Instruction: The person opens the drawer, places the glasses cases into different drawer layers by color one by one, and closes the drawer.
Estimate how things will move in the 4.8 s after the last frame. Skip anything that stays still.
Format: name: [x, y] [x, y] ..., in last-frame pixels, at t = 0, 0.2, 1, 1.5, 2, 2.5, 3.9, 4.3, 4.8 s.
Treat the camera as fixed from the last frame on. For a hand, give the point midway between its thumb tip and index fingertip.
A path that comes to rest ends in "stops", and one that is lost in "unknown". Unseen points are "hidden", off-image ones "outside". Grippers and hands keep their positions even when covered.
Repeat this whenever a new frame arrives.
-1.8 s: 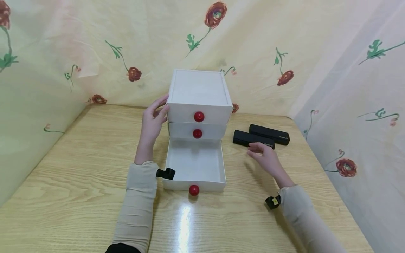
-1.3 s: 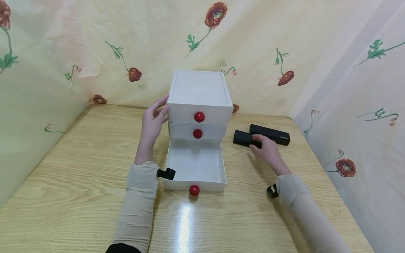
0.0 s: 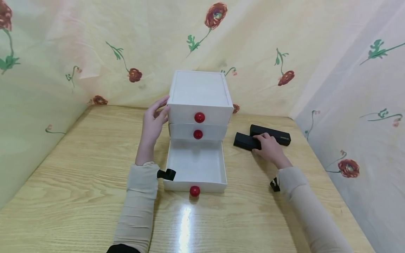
black glasses case: [254, 143] [252, 147] [251, 150] [251, 150] [252, 152] [244, 155] [200, 154] [194, 152] [193, 154]
right hand: [260, 143] [260, 147] [260, 151] [260, 151] [262, 153] [254, 158] [213, 158] [206, 157] [204, 158]

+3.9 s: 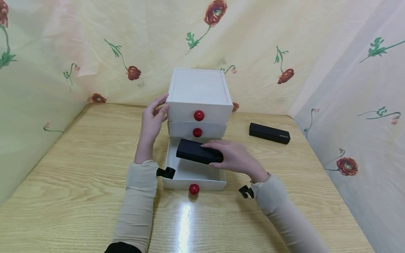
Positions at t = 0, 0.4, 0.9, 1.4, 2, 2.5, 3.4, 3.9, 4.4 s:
right hand: [213, 157] [206, 155] [204, 156] [204, 158] [202, 160] [203, 158] [205, 152] [206, 151] [210, 150]

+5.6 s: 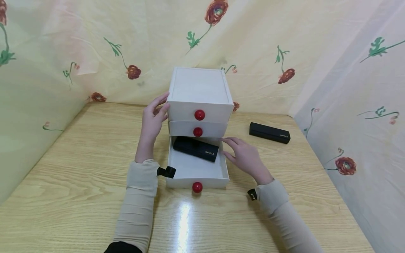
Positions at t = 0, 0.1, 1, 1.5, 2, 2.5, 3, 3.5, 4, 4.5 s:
right hand: [229, 147] [230, 146] [252, 143] [265, 141] [271, 138] [274, 134] [275, 134] [277, 134] [276, 136] [275, 139]

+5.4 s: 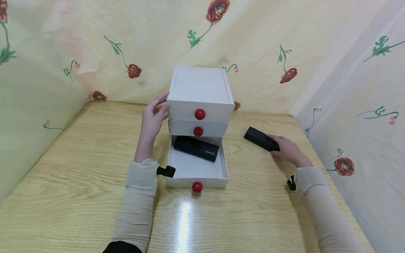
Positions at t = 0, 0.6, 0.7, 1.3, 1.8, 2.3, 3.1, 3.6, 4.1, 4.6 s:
black glasses case: [264, 141] [263, 142] [263, 142] [261, 143] [254, 146] [251, 150] [236, 153] [219, 153] [204, 155] [195, 158]
right hand: [276, 143] [275, 145] [275, 145] [274, 147] [268, 149] [264, 153] [248, 157] [233, 157] [218, 159] [209, 163]

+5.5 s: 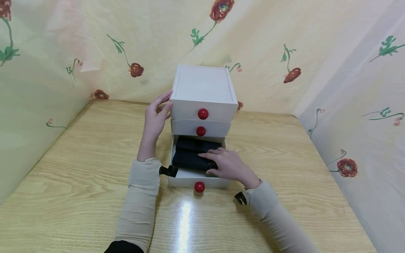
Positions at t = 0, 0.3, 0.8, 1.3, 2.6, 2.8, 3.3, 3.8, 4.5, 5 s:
right hand: [209, 165] [209, 166] [208, 168] [208, 167] [214, 165] [213, 168] [208, 177] [208, 179] [203, 187] [202, 183]

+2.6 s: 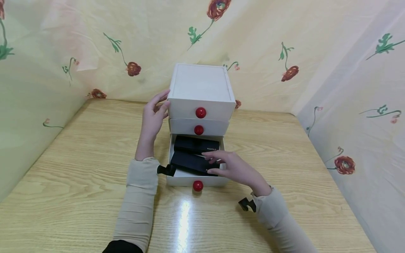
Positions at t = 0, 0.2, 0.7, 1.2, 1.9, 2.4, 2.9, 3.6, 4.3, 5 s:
white drawer with red knob: [198, 163] [198, 163] [198, 163] [198, 163] [198, 163] [197, 159] [197, 158] [197, 158] [196, 155] [196, 152]
right hand: [212, 164] [211, 167] [206, 176] [206, 178] [201, 186] [200, 182] [207, 184] [206, 183] [204, 179] [203, 177]

